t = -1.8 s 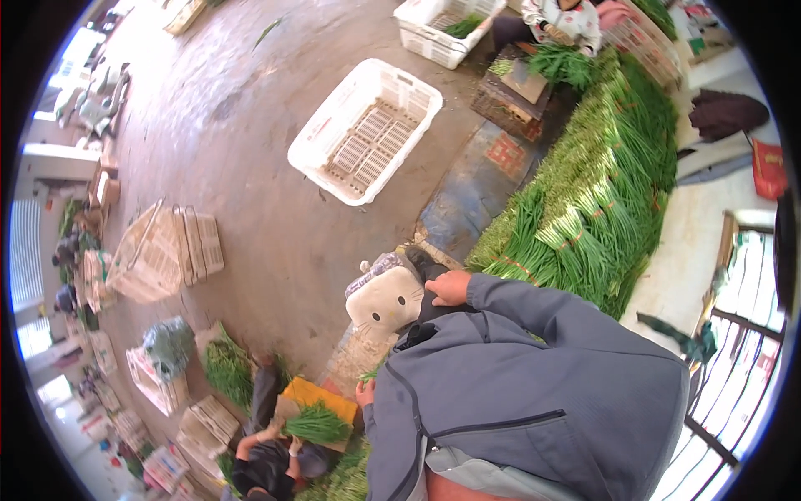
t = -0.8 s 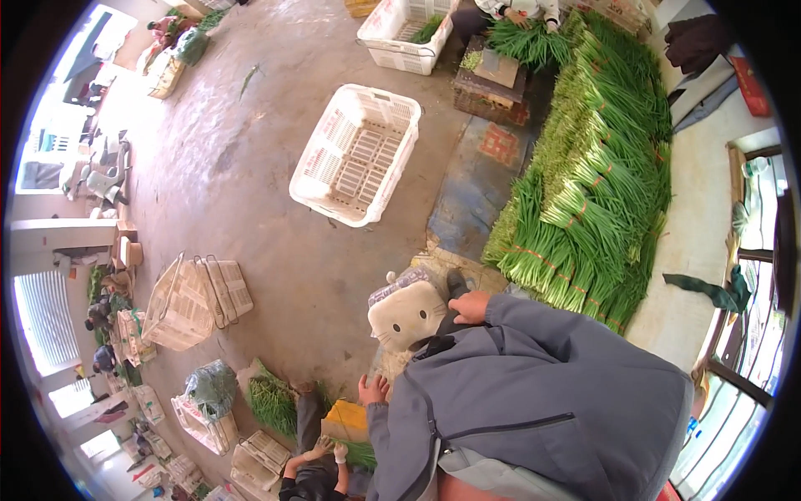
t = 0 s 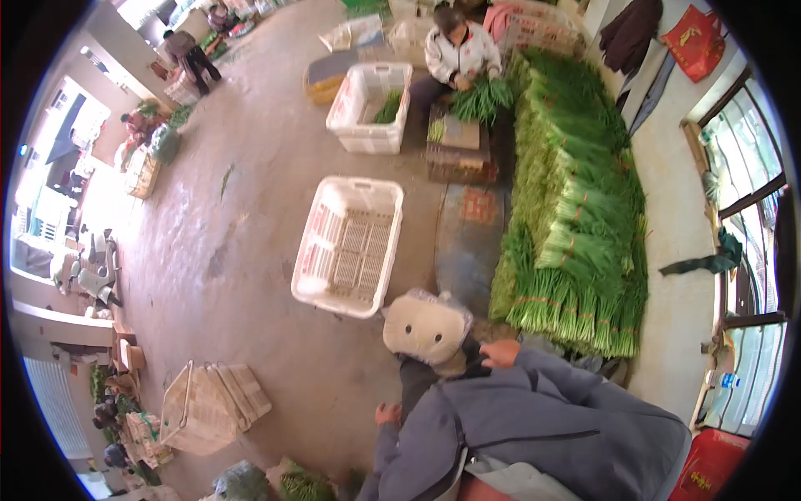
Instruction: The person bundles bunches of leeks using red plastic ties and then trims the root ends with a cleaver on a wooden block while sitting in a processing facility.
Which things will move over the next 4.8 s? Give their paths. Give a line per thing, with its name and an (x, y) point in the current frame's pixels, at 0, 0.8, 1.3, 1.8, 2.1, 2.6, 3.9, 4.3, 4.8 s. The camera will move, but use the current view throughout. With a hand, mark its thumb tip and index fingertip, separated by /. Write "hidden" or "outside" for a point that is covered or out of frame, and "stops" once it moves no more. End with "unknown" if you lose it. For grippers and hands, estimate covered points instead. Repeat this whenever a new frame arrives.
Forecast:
cat-face cushion seat: (425, 327) (425, 327) (425, 327) (432, 326) (434, 325) (429, 336) (451, 281) stops
empty white plastic crate: (348, 247) (348, 247) (348, 247) (348, 247) (348, 247) (348, 247) (348, 247) (346, 247) (350, 216)
left hand: (395, 401)/(383, 397) (343, 380)/(335, 372) (366, 369)/(358, 360) (405, 322)/(393, 307) (407, 319)/(401, 305) (400, 324)/(398, 324) (354, 330)/(357, 340) (356, 309)/(365, 308) (347, 279)/(353, 287)
right hand: (482, 366)/(482, 354) (433, 376)/(440, 368) (452, 370)/(459, 369) (452, 341)/(465, 343) (454, 346)/(466, 347) (456, 344)/(461, 347) (473, 387)/(493, 385) (465, 387)/(479, 389) (443, 361)/(453, 364)

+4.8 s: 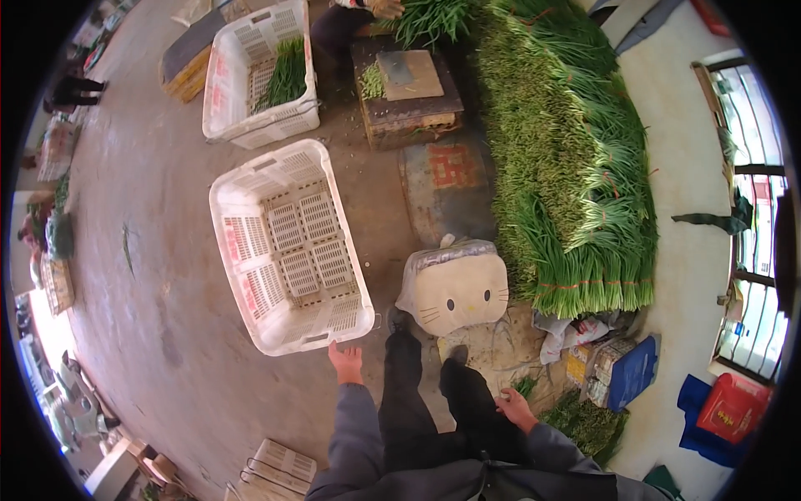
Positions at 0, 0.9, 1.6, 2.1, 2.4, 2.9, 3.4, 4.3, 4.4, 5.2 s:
cat-face cushion seat: (457, 289) (457, 289) (457, 289) (457, 289) (457, 289) (459, 280) (444, 276) hidden hidden hidden
empty white plastic crate: (290, 248) (279, 250) (279, 250) (279, 250) (279, 250) (279, 250) (279, 250) (301, 211) (288, 226) (291, 258)
left hand: (332, 339)/(340, 340) (407, 300)/(395, 309) (402, 274)/(390, 290) (375, 287)/(374, 289) (388, 258)/(386, 266) (375, 194)/(374, 201) (373, 199)/(372, 206) (380, 192)/(389, 191) (372, 202)/(380, 200) (346, 235)/(332, 230)
right hand: (495, 399)/(501, 391) (513, 368)/(517, 370) (550, 306)/(550, 304) (545, 263)/(544, 266) (541, 258)/(542, 261) (547, 261)/(548, 263) (514, 247)/(515, 247) (517, 197)/(517, 187) (556, 191)/(559, 177) (602, 165)/(599, 137)

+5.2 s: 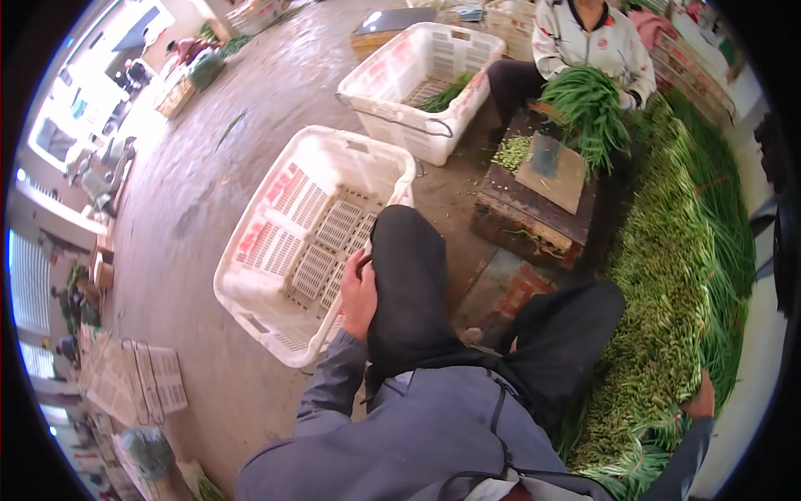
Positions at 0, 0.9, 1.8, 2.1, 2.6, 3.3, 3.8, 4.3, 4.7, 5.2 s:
leek bunch with red tie: hidden (653, 166) (547, 207) (492, 178) (487, 185) (513, 188) (520, 191) (526, 194) (534, 196) (533, 200)
left hand: (367, 265)/(360, 249) (517, 194)/(505, 135) (502, 176)/(540, 173) (476, 177)/(498, 170) (484, 199)/(499, 192) (520, 219)/(522, 206) (529, 230)/(531, 213) (530, 235)/(532, 215) (533, 239)/(539, 222) (531, 246)/(536, 226)
right hand: (681, 402)/(699, 368) (702, 169)/(708, 141) (576, 244)/(573, 217) (596, 259)/(598, 250) (517, 211)/(524, 206) (502, 168)/(505, 157) (519, 169)/(519, 161) (529, 181)/(530, 188) (571, 143)/(571, 146) (588, 133)/(584, 135)

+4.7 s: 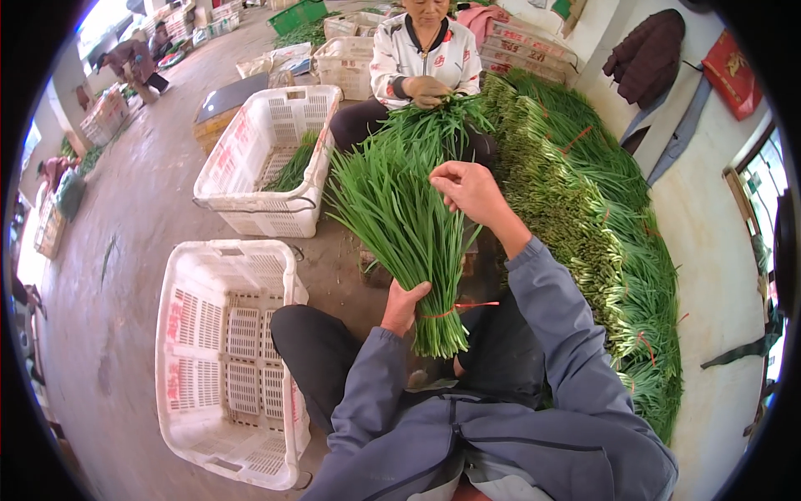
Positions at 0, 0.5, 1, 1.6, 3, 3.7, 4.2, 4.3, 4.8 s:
leek bunch with red tie: (413, 240) (413, 244) (420, 244) (414, 245) (427, 246) (432, 248) (400, 254) (400, 262) (391, 268)
left hand: (429, 281)/(426, 260) (429, 287)/(425, 265) (433, 289)/(429, 267) (434, 287)/(427, 264) (420, 293)/(424, 273) (431, 299)/(433, 279) (399, 278)/(414, 271) (386, 272)/(409, 264) (371, 276)/(397, 264)
right hand: (433, 181)/(433, 183) (446, 164)/(442, 167) (456, 173)/(452, 176) (428, 237)/(424, 222) (499, 164)/(496, 172) (474, 181)/(470, 173) (503, 280)/(496, 287) (485, 304)/(486, 307) (436, 281)/(440, 289)

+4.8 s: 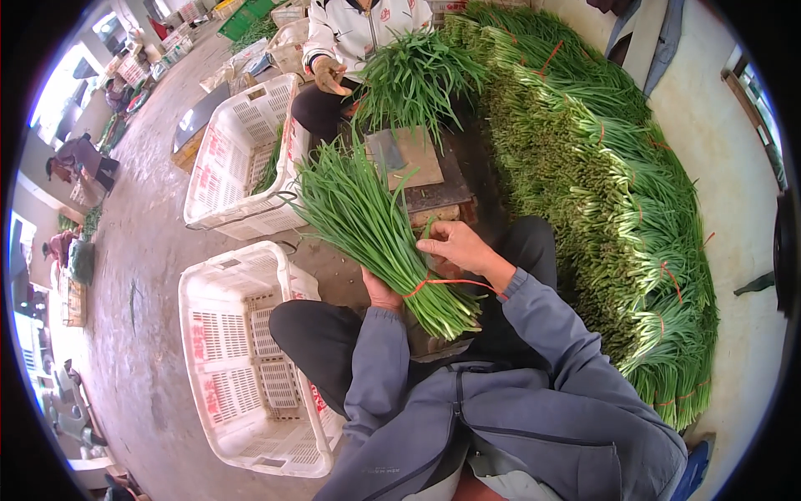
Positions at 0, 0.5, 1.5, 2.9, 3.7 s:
leek bunch with red tie: (378, 238) (376, 246) (386, 235) (390, 222) (378, 220)
left hand: (360, 251)/(384, 233) (356, 250)/(389, 234) (369, 244)/(378, 236) (400, 251)/(398, 241) (390, 247)/(385, 238)
right hand: (420, 243)/(429, 250) (460, 225)/(461, 222) (407, 244)/(405, 233) (401, 235)/(395, 229) (399, 244)/(404, 238)

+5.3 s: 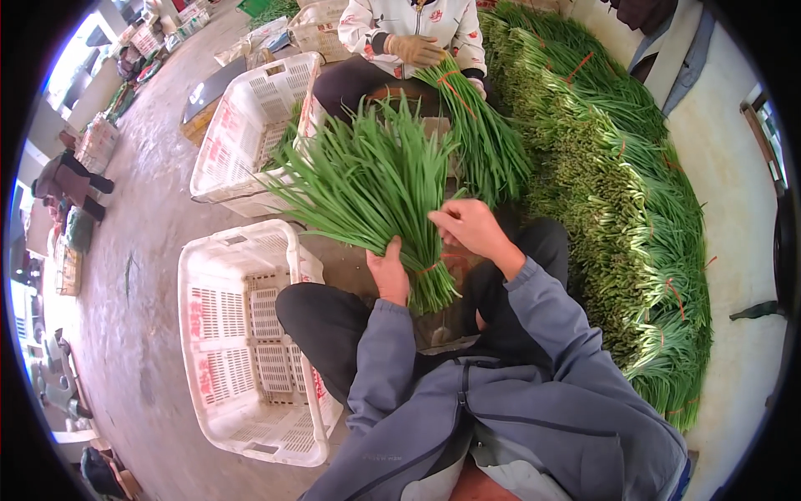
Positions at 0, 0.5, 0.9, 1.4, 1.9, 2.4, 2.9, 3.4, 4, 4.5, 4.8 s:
leek bunch with red tie: (388, 207) (389, 221) (382, 222) (381, 232) (382, 224) (372, 226) (376, 221) (361, 226) (364, 217) (371, 214) (387, 213)
left hand: (398, 238)/(389, 227) (374, 238)/(383, 221) (355, 236)/(374, 217) (373, 239)/(390, 227) (378, 242)/(392, 231) (372, 240)/(391, 226) (378, 241)/(393, 228) (364, 240)/(384, 224) (376, 238)/(391, 225) (394, 238)/(388, 223) (393, 237)/(405, 217)
right hand: (432, 212)/(437, 220) (464, 239)/(468, 242) (431, 285)/(420, 255) (416, 293)/(428, 245) (402, 251)/(405, 241) (437, 316)/(438, 317) (402, 251)/(408, 233) (433, 291)/(431, 293) (425, 307)/(425, 303) (365, 229)/(375, 221) (391, 227)/(399, 223)

